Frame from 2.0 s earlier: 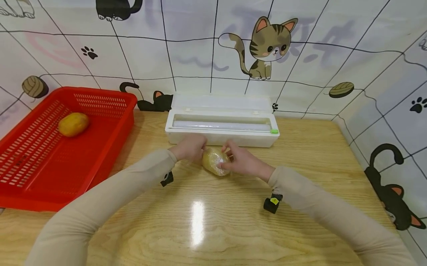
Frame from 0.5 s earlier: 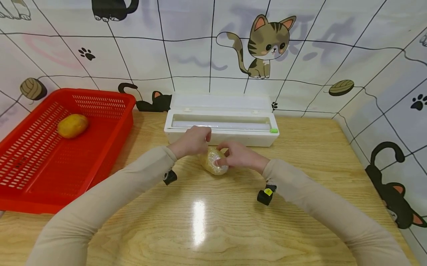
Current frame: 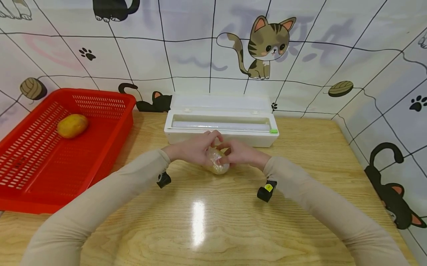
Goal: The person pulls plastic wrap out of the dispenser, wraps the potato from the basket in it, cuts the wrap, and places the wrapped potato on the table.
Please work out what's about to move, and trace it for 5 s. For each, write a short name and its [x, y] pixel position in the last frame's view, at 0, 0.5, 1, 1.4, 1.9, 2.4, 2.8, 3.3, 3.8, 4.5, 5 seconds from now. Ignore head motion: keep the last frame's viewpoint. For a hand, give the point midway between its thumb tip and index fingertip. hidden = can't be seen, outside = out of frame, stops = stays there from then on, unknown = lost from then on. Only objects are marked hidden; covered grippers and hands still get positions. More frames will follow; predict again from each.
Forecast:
plastic-wrapped potato: [218, 161] [215, 161] [216, 160] [216, 159] [212, 158] [213, 155] [217, 157] [212, 165] [213, 160] stops
left hand: [218, 151] [214, 150] [214, 154] [216, 154] [214, 152] [208, 156] [216, 156] [214, 166] stops
right hand: [220, 156] [218, 153] [221, 153] [221, 152] [221, 158] [223, 157] [220, 164] [219, 163] [216, 168] [214, 167] [214, 164]

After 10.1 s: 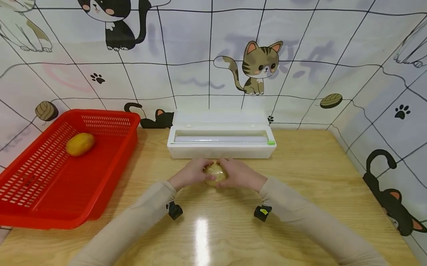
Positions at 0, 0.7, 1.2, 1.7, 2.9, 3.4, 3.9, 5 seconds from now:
plastic-wrapped potato: [215, 174] [216, 174] [215, 173] [224, 170] [285, 162] [304, 153] [315, 148] [316, 151]
left hand: [218, 173] [219, 175] [219, 172] [209, 163] [192, 163] [189, 162] [186, 162] [179, 158]
right hand: [219, 176] [221, 178] [222, 179] [230, 173] [291, 169] [309, 158] [319, 153] [322, 148]

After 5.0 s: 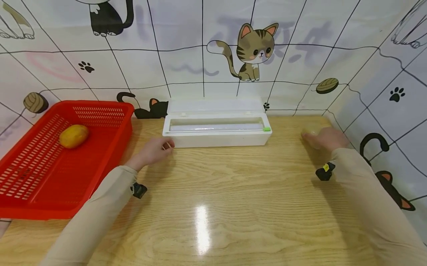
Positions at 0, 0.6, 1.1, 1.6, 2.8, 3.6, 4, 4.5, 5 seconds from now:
left hand: [175, 149] [179, 133] [182, 134] [183, 131] [178, 123] [177, 124] [177, 123] [178, 120] [176, 115]
right hand: [317, 134] [285, 125] [260, 131] [259, 128] [253, 126] [258, 123] stops

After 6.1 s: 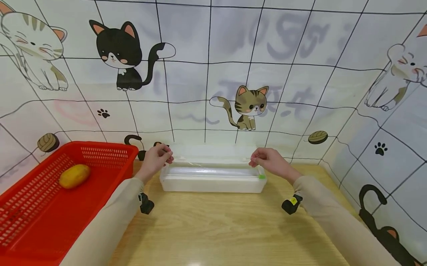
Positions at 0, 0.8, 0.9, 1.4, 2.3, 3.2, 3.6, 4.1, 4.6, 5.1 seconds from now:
clear plastic wrap sheet: [211, 166] [213, 163] [213, 162] [214, 160] [214, 156] [212, 154] [212, 154] [211, 150] [212, 145] [211, 144]
left hand: [174, 154] [174, 146] [174, 144] [174, 142] [172, 133] [170, 128] [170, 128] [168, 122] [169, 114] [166, 112]
right hand: [255, 161] [256, 153] [256, 151] [256, 149] [258, 141] [257, 133] [256, 133] [256, 127] [258, 120] [258, 116]

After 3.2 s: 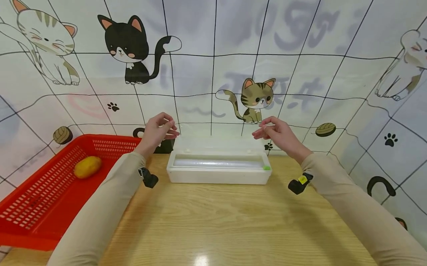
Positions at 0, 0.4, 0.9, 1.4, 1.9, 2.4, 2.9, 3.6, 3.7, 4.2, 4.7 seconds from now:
clear plastic wrap sheet: [218, 147] [217, 148] [216, 143] [217, 139] [217, 138] [218, 134] [218, 131] [217, 127] [218, 126] [218, 124] [216, 122]
left hand: [177, 122] [176, 122] [175, 116] [175, 108] [172, 106] [171, 102] [174, 96] [171, 90] [172, 90] [169, 85] [165, 80]
right hand: [263, 127] [262, 127] [262, 121] [263, 113] [264, 109] [265, 104] [268, 99] [270, 92] [271, 91] [271, 85] [272, 80]

